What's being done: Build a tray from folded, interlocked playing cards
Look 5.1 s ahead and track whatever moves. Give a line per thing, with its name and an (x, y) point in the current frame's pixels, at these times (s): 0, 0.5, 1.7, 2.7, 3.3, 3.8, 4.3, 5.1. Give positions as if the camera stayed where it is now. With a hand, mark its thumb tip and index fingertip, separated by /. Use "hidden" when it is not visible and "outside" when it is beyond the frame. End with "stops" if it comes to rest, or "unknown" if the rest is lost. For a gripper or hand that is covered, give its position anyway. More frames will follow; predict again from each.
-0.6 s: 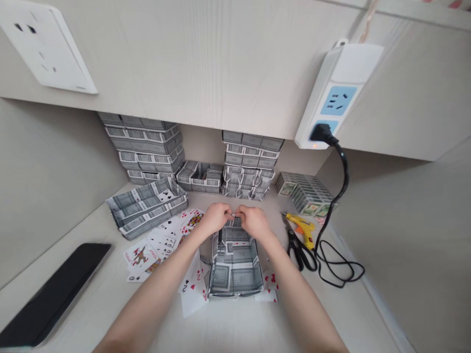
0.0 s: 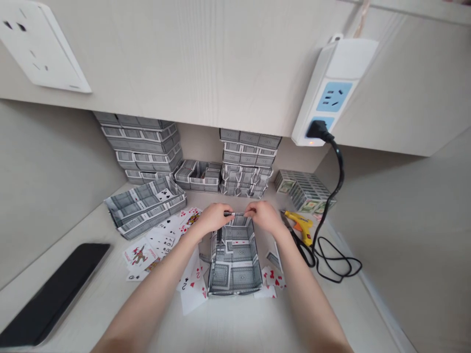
left hand: (234, 217)/(234, 214) (232, 218)/(233, 215) (238, 209)/(241, 210) (237, 213)/(242, 213) (233, 215)/(241, 211) (227, 213)/(236, 208) (225, 213)/(233, 208) (221, 214)/(231, 207)
right hand: (247, 214)/(244, 215) (243, 218)/(240, 215) (246, 216)/(245, 208) (242, 217)/(241, 210) (232, 229)/(228, 232) (221, 239)/(217, 238) (219, 240)/(227, 242) (231, 251)/(219, 239)

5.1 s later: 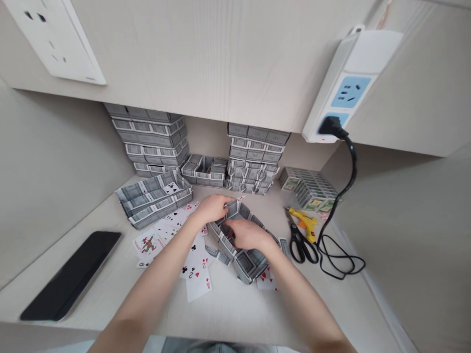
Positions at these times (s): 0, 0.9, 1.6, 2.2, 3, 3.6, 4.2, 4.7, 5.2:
gray woven playing-card tray: (241, 244) (242, 238) (247, 228) stops
folded gray-backed playing card: hidden (227, 227) (253, 207) (243, 198) (242, 198) (243, 199) (242, 200) (238, 202) (236, 202)
left hand: (226, 208)/(236, 202) (224, 215)/(227, 201) (231, 198)/(232, 200) (228, 196)/(234, 201) (230, 197)/(237, 206) (229, 199)/(232, 208) (229, 200)/(229, 208) (230, 199)/(229, 208) (229, 199)/(235, 209)
right hand: (236, 244)/(224, 232) (232, 233)/(233, 234) (259, 211)/(259, 213) (246, 205)/(245, 205) (242, 204)/(241, 203) (246, 201)/(245, 202) (247, 201)/(242, 200) (244, 204)/(237, 201) (242, 204)/(234, 200)

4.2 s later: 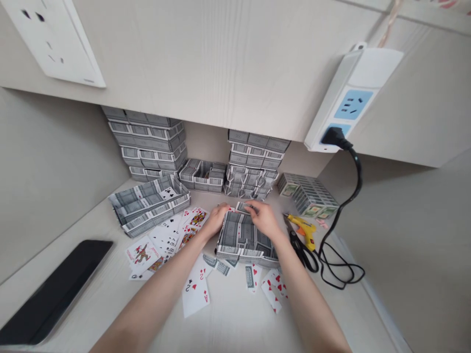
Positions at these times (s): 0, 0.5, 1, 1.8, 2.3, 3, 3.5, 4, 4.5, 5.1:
folded gray-backed playing card: (242, 207) (238, 208) (236, 209) (236, 209) (236, 209) (231, 209) stops
left hand: (229, 206)/(228, 215) (229, 206)/(229, 215) (229, 206)/(235, 216) (229, 205)/(239, 211) (230, 205)/(239, 213) (233, 213)/(237, 208) (231, 215)/(233, 203) (231, 215)/(234, 204) stops
right hand: (247, 208)/(242, 207) (244, 211)/(237, 207) (241, 211)/(233, 206) (237, 209)/(233, 210) (237, 210)/(233, 211) (236, 208)/(231, 208) stops

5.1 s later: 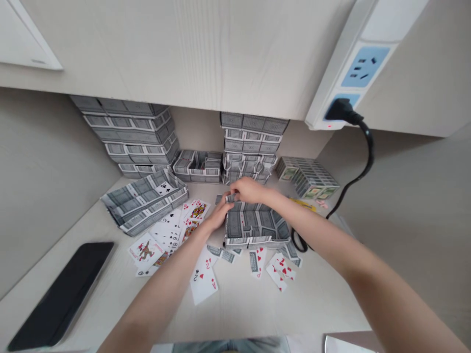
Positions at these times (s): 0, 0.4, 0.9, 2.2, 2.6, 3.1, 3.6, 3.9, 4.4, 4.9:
folded gray-backed playing card: hidden hidden hidden hidden hidden hidden hidden (237, 229) (237, 228) (267, 196)
left hand: (232, 204)/(235, 195) (232, 205)/(235, 196) (232, 205)/(235, 196) (232, 204)/(238, 193) (232, 205)/(235, 190) (235, 200)/(243, 199) (235, 201)/(239, 208) (235, 201)/(242, 201) stops
right hand: (236, 199)/(234, 197) (237, 198)/(234, 197) (236, 199)/(234, 197) (236, 199)/(232, 200) (236, 199)/(231, 201) (238, 197)/(236, 202) (247, 201)/(244, 202) (249, 220)/(248, 218) (239, 231)/(244, 228) (270, 197)/(265, 199)

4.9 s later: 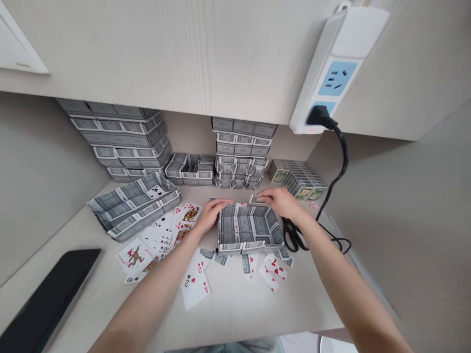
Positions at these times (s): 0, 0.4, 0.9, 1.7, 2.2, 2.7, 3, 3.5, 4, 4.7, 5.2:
folded gray-backed playing card: (258, 198) (254, 202) (249, 204) (248, 205) (246, 205) stops
right hand: (261, 198)/(256, 201) (257, 201)/(253, 203) (249, 204)/(247, 204) (249, 203)/(241, 205) (249, 201)/(243, 202) (247, 201)/(243, 201) (249, 202)/(244, 203) (252, 204)/(249, 205) (251, 203)/(246, 204) (252, 204)/(248, 206) (249, 206)/(246, 206)

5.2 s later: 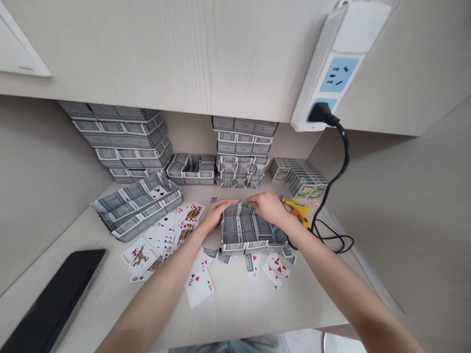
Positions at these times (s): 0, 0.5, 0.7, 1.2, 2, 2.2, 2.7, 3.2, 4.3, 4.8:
gray woven playing-card tray: (253, 227) (254, 228) (254, 228) (254, 228) (254, 229) (253, 228) (245, 230) (243, 236) (240, 241) (238, 237)
left hand: (231, 203)/(238, 202) (233, 204)/(239, 204) (233, 204)/(239, 204) (233, 204)/(238, 204) (232, 204)/(237, 205) (232, 204)/(238, 206) (226, 203)/(233, 204) (243, 207)/(246, 207) (244, 217)/(244, 215) (222, 217)/(226, 213)
right hand: (251, 205)/(248, 204) (248, 205)/(247, 207) (248, 205)/(247, 207) (247, 206)/(242, 206) (258, 208)/(249, 200) (259, 208)/(253, 205) (251, 213)/(252, 214) (248, 215)/(250, 215) (244, 218)/(247, 218) (258, 217)/(255, 216)

